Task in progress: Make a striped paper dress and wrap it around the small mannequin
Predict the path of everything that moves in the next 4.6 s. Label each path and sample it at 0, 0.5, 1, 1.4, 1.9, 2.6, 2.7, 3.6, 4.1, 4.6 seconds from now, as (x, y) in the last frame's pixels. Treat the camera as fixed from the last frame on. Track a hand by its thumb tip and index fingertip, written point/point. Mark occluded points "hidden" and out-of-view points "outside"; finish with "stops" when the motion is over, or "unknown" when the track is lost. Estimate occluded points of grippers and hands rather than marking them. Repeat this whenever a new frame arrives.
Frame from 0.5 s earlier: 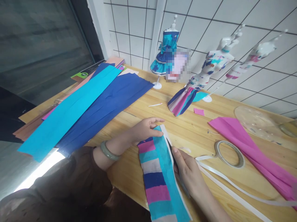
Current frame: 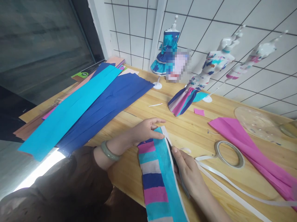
striped paper panel: (159, 176) (160, 183) (160, 183) (160, 181) (161, 182) (160, 182) (161, 182) (160, 181) (160, 182) (160, 187)
left hand: (165, 138)/(166, 123) (169, 145)/(170, 129) (169, 145)/(171, 129) (167, 137)/(168, 126) (167, 138)/(169, 126) (167, 138)/(168, 127) (167, 138)/(168, 128) (167, 138)/(168, 125) (168, 136)/(168, 124) (171, 143)/(171, 127)
right hand: (172, 146)/(176, 166) (173, 145)/(169, 160) (173, 146)/(170, 162) (173, 145)/(170, 160) (174, 145)/(172, 161) (173, 145)/(171, 162) (172, 145)/(171, 162) (172, 145)/(170, 161) (173, 145)/(173, 162) (173, 145)/(169, 159)

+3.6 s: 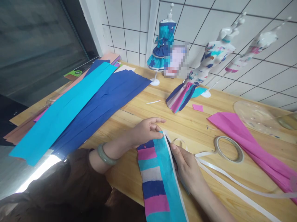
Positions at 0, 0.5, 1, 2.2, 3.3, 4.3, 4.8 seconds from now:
black and yellow thread snips: (171, 150) (171, 151) (171, 146) (172, 146) (173, 146) (173, 145) (177, 146)
left hand: (165, 136)/(167, 123) (166, 134)/(166, 122) (169, 141)/(169, 124) (170, 142)/(169, 123) (171, 140)/(170, 124) (172, 140)/(171, 126) (167, 132)/(165, 120)
right hand: (171, 144)/(169, 160) (172, 143)/(173, 161) (172, 143)/(169, 158) (173, 142)/(173, 159) (175, 142)/(176, 161) (175, 142)/(177, 159) (168, 147)/(172, 147)

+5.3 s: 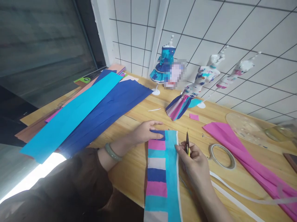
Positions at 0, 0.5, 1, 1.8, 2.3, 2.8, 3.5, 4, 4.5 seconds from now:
striped paper panel: (163, 176) (156, 175) (149, 171) (143, 175) (143, 175) (143, 175) (143, 175) (139, 145) (139, 144)
black and yellow thread snips: (187, 146) (192, 146) (189, 144) (181, 159) (180, 157) (178, 155) (185, 153) (169, 152) (254, 142)
narrow teal paper offcut: (184, 180) (184, 180) (184, 180) (184, 180) (184, 180) (184, 180) (184, 180) (221, 164) (247, 153)
left hand: (165, 138)/(164, 125) (169, 142)/(169, 127) (171, 145)/(168, 144) (170, 158)/(171, 159) (170, 157)/(170, 159) (170, 156)/(170, 158) (169, 155)/(171, 156) (147, 110)/(152, 109) (147, 114)/(151, 111)
right hand: (176, 146)/(180, 147) (178, 146)/(185, 148) (185, 148)/(183, 149) (181, 160)/(183, 173) (179, 159)/(178, 170) (178, 157)/(176, 168) (188, 148)/(185, 162) (169, 156)/(167, 153) (242, 143)/(247, 146)

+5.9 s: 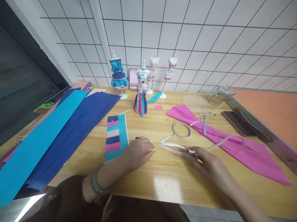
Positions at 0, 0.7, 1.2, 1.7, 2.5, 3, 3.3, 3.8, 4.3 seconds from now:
black and yellow thread snips: (196, 157) (188, 186) (201, 186) (224, 190) (234, 182) outside (285, 162) (262, 149) (216, 147)
short white tape strip: (180, 153) (179, 184) (195, 190) (212, 190) (222, 188) (289, 180) (269, 168) (250, 156) (250, 163)
long white tape strip: (209, 150) (205, 152) (205, 152) (208, 156) (207, 157) (211, 152) (208, 152) (207, 151) (202, 149)
left hand: (153, 149)/(153, 151) (159, 144)/(170, 147) (172, 151)/(175, 150) (176, 149)/(176, 152) (168, 149)/(170, 153) (170, 152)/(170, 152) (174, 157)/(172, 152) (170, 156)/(172, 148) (163, 148)/(167, 136)
right hand: (189, 157)/(187, 153) (178, 184)/(182, 194) (190, 186)/(190, 191) (210, 189)/(207, 195) (221, 186)/(221, 189) (283, 176)/(290, 188) unknown

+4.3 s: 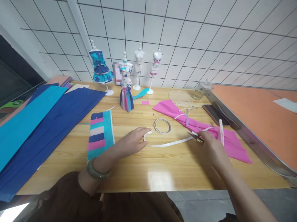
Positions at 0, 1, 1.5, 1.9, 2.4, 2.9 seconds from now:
black and yellow thread snips: (196, 138) hidden hidden hidden (169, 175) (162, 164)
long white tape strip: (186, 140) hidden hidden (160, 188) (156, 190) (154, 188)
left hand: (148, 142)/(152, 130) (141, 139)/(152, 134) (149, 144)/(146, 149) (163, 184)/(161, 187) (157, 181)/(156, 182) (155, 182)/(154, 181)

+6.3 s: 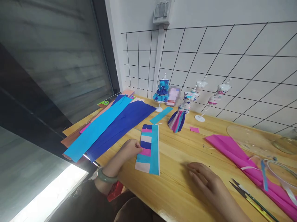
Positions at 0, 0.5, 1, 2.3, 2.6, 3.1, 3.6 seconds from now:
striped paper panel: (149, 147) (159, 169) (184, 151) (179, 137) (181, 137) (181, 137) (178, 135)
left hand: (143, 150)/(139, 151) (153, 161)/(155, 158) (167, 161)/(172, 153) (162, 129)/(161, 125) (161, 128)/(161, 125) (161, 128)/(160, 125) (158, 126)/(157, 123)
right hand: (191, 175)/(186, 169) (181, 150)/(167, 154) (197, 147)/(194, 141) (202, 144)/(195, 139) (197, 146)/(193, 140) (200, 145)/(194, 139) (199, 145)/(196, 142)

